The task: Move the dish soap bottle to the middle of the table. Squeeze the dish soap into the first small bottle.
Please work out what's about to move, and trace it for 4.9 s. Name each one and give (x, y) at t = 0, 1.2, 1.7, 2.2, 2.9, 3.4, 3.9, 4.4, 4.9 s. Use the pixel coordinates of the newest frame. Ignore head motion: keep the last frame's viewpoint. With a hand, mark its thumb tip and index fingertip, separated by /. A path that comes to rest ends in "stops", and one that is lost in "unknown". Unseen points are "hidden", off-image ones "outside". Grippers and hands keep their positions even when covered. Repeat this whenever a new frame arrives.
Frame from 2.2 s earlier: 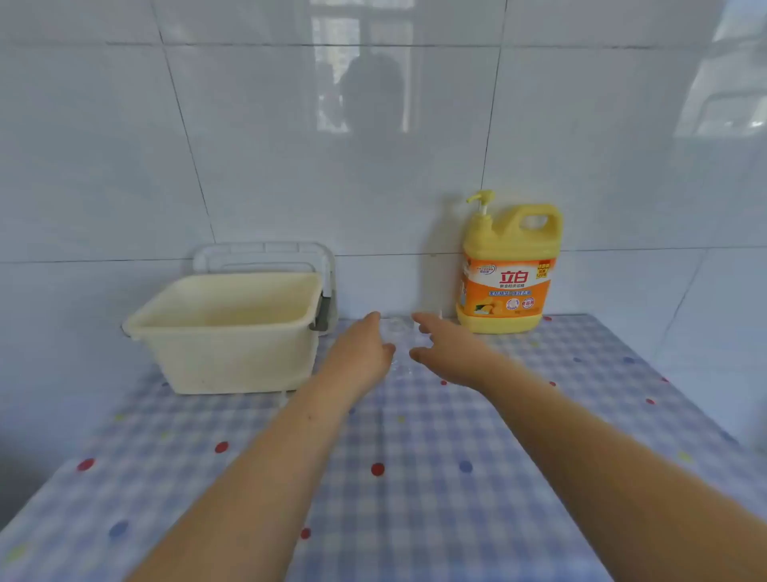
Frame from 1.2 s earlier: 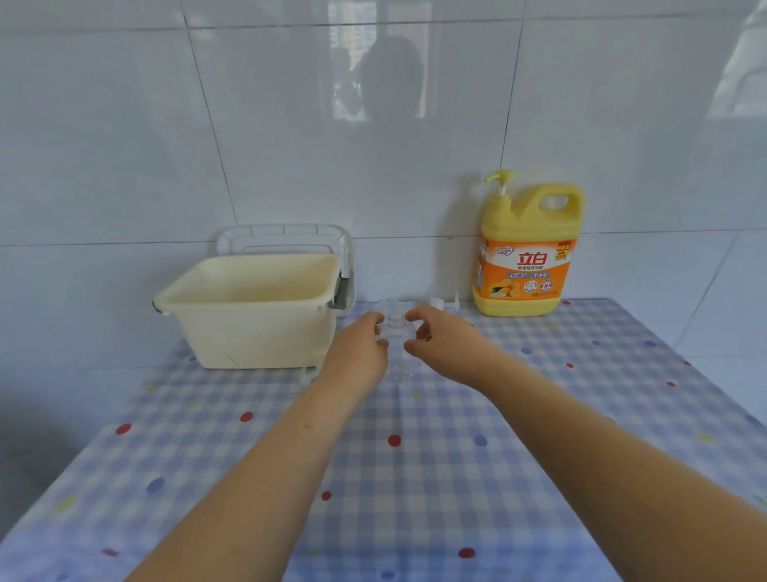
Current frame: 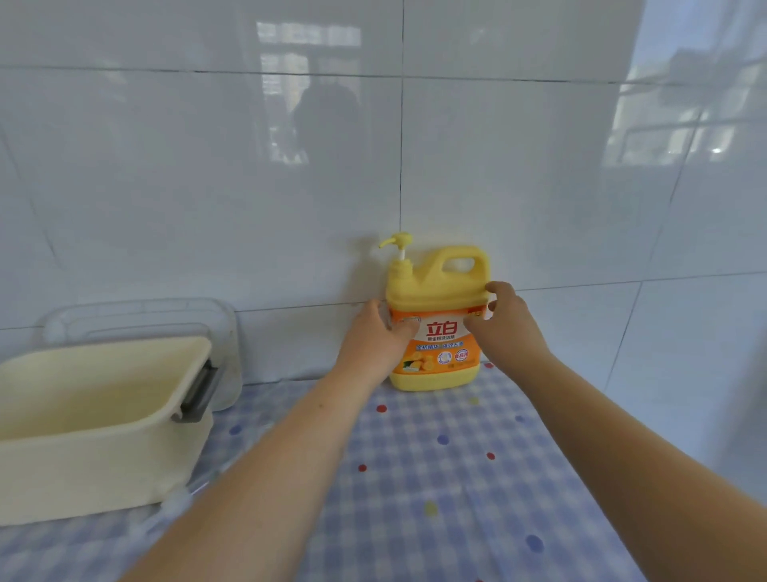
yellow dish soap pump bottle: (436, 322) (437, 350) (430, 398) (429, 412) (423, 409) stops
small clear plastic bottle: hidden (269, 448) (269, 448) (273, 450) (278, 453) (308, 378) (306, 360) (307, 351) (308, 351)
left hand: (415, 315)/(392, 303) (428, 332)/(389, 324) (417, 379)/(367, 364) (360, 374)/(322, 335) (272, 471)/(267, 451) (321, 361)/(306, 337) (332, 354)/(326, 314) (340, 346)/(334, 302) (340, 349)/(342, 309)
right hand: (470, 316)/(484, 282) (457, 340)/(482, 310) (445, 388)/(474, 350) (469, 385)/(506, 326) (436, 349)/(465, 287) (358, 270)/(347, 263) (341, 275)/(357, 294) (324, 222)/(341, 245) (325, 278)/(346, 297)

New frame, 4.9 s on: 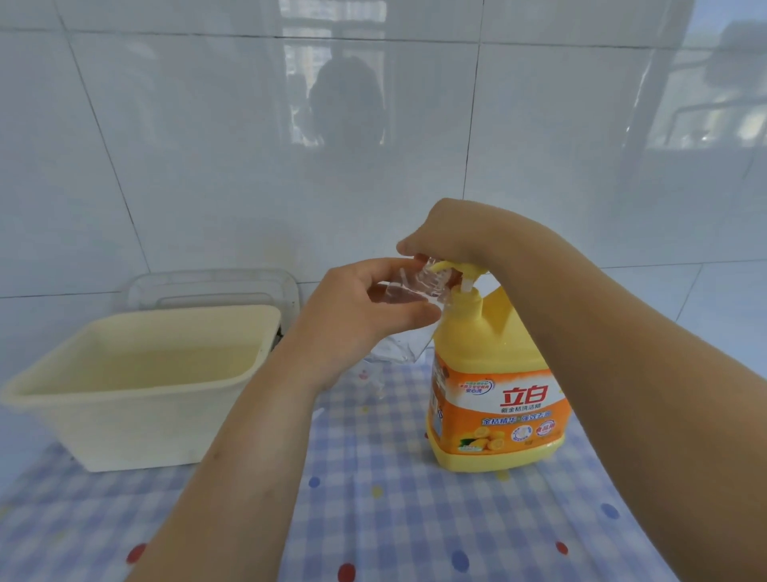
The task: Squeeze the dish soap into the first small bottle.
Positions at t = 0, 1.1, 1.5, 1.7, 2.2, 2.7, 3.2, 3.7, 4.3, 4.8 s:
yellow dish soap pump bottle: (497, 378) (500, 380) (498, 381) (497, 381) (507, 382) (511, 383) (511, 382) (496, 365) (481, 342) (478, 340)
small clear plastic bottle: (405, 314) (406, 316) (403, 329) (405, 335) (410, 321) (413, 322) (412, 319) (400, 303) (396, 290) (395, 290)
left hand: (440, 312)/(439, 274) (436, 308)/(415, 278) (432, 325)/(413, 297) (430, 331)/(413, 306) (439, 315)/(419, 287) (443, 312)/(420, 285) (441, 307)/(418, 282) (424, 292)/(406, 270) (417, 284)/(404, 267) (415, 291)/(404, 270)
right hand: (406, 248)/(425, 267) (422, 244)/(424, 267) (417, 253)/(423, 266) (418, 257)/(421, 262) (437, 220)/(427, 248) (496, 197)/(500, 262) (495, 200)/(517, 270) (481, 192)/(504, 261) (473, 206)/(491, 249) (437, 168)/(443, 197)

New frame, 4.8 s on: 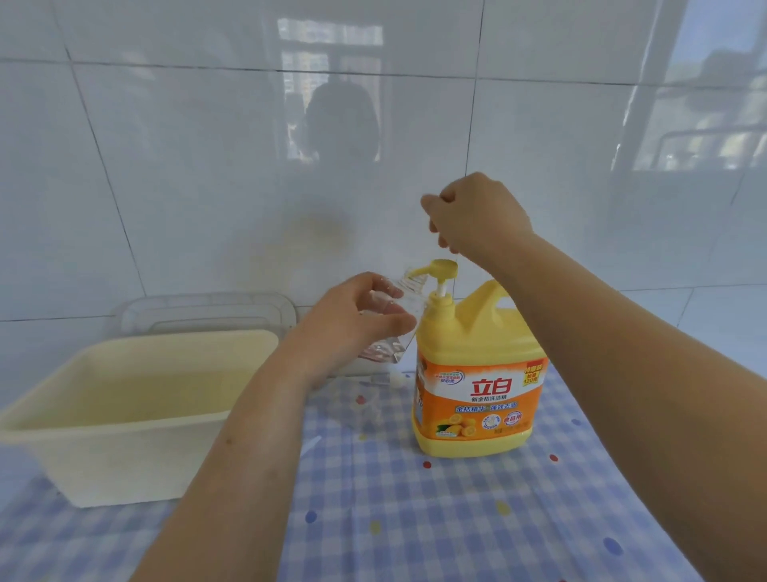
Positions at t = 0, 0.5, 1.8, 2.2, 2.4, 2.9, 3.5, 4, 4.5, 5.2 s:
left hand: (415, 322)/(403, 299) (425, 322)/(413, 302) (418, 318)/(400, 308) (419, 316)/(399, 305) (419, 317)/(398, 305) (418, 327)/(400, 317) (419, 314)/(399, 300) (419, 315)/(398, 303) (416, 322)/(394, 310) (416, 311)/(396, 298)
right hand: (436, 199)/(442, 226) (398, 237)/(407, 271) (409, 255)/(416, 270) (408, 255)/(413, 275) (407, 256)/(412, 275) (407, 270)/(412, 280) (405, 247)/(414, 270) (414, 255)/(417, 278) (412, 262)/(415, 273) (403, 251)/(404, 261)

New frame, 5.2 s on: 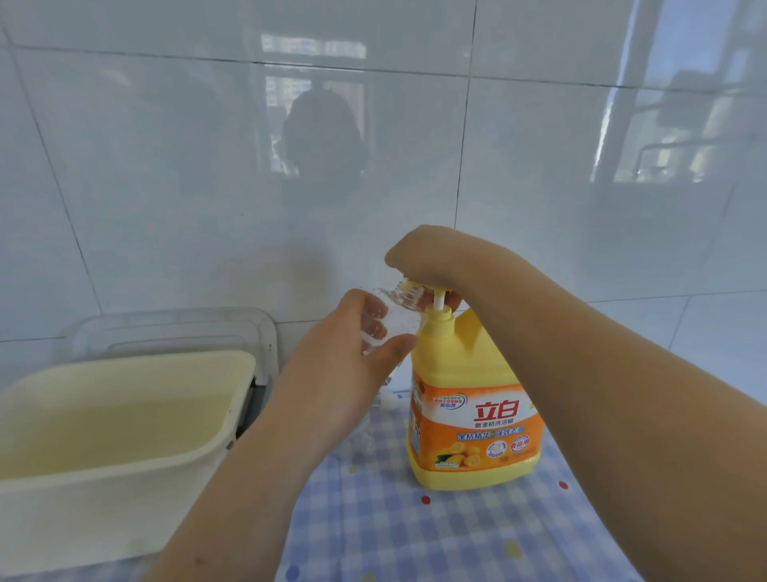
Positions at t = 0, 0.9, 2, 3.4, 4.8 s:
left hand: (414, 328)/(389, 312) (412, 334)/(390, 314) (411, 344)/(389, 326) (414, 340)/(391, 324) (417, 337)/(398, 315)
right hand: (396, 260)/(396, 271) (405, 267)/(409, 282) (397, 274)/(402, 288) (397, 270)/(404, 283) (377, 273)/(395, 287)

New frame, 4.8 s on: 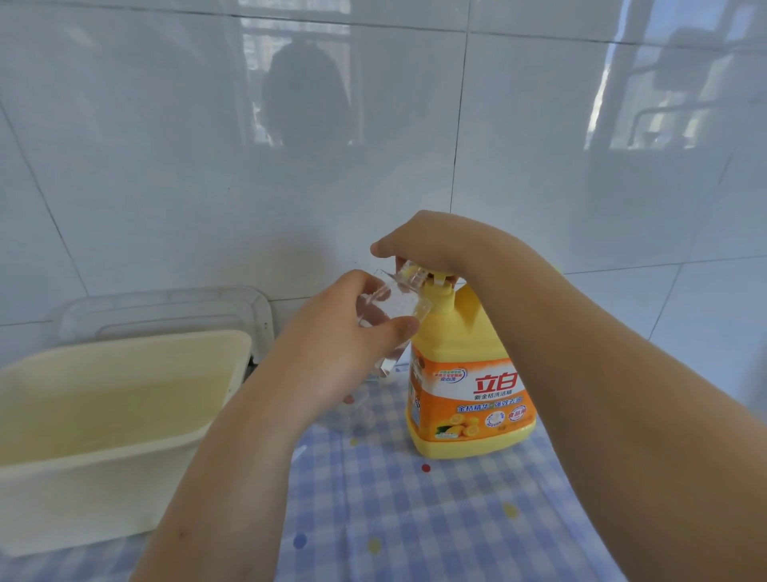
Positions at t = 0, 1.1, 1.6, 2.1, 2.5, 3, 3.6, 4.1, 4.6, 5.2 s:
right hand: (373, 247)/(393, 261) (380, 239)/(402, 259) (381, 242)/(402, 259) (387, 248)/(409, 253) (394, 235)/(406, 259) (373, 244)/(391, 258) (371, 249)/(393, 260) (383, 247)/(396, 261) (372, 234)/(401, 255) (392, 247)/(412, 253)

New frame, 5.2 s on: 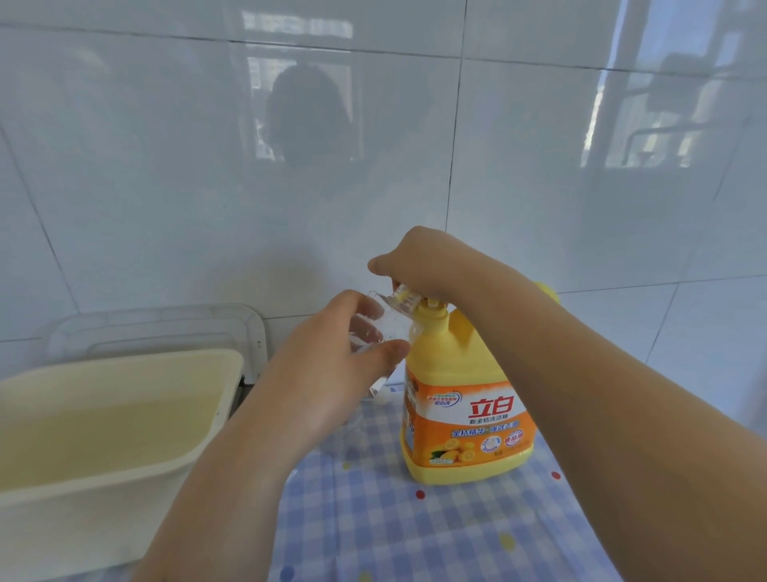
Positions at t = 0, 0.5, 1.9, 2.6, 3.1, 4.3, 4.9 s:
left hand: (409, 337)/(389, 318) (408, 327)/(384, 299) (407, 335)/(383, 311) (406, 323)/(382, 297) (408, 332)/(384, 309) (413, 322)/(385, 291) (408, 331)/(383, 309)
right hand: (386, 267)/(405, 274) (384, 261)/(400, 284) (379, 268)/(397, 283) (397, 260)/(399, 276) (405, 270)/(410, 273) (376, 256)/(398, 271) (374, 264)/(398, 281)

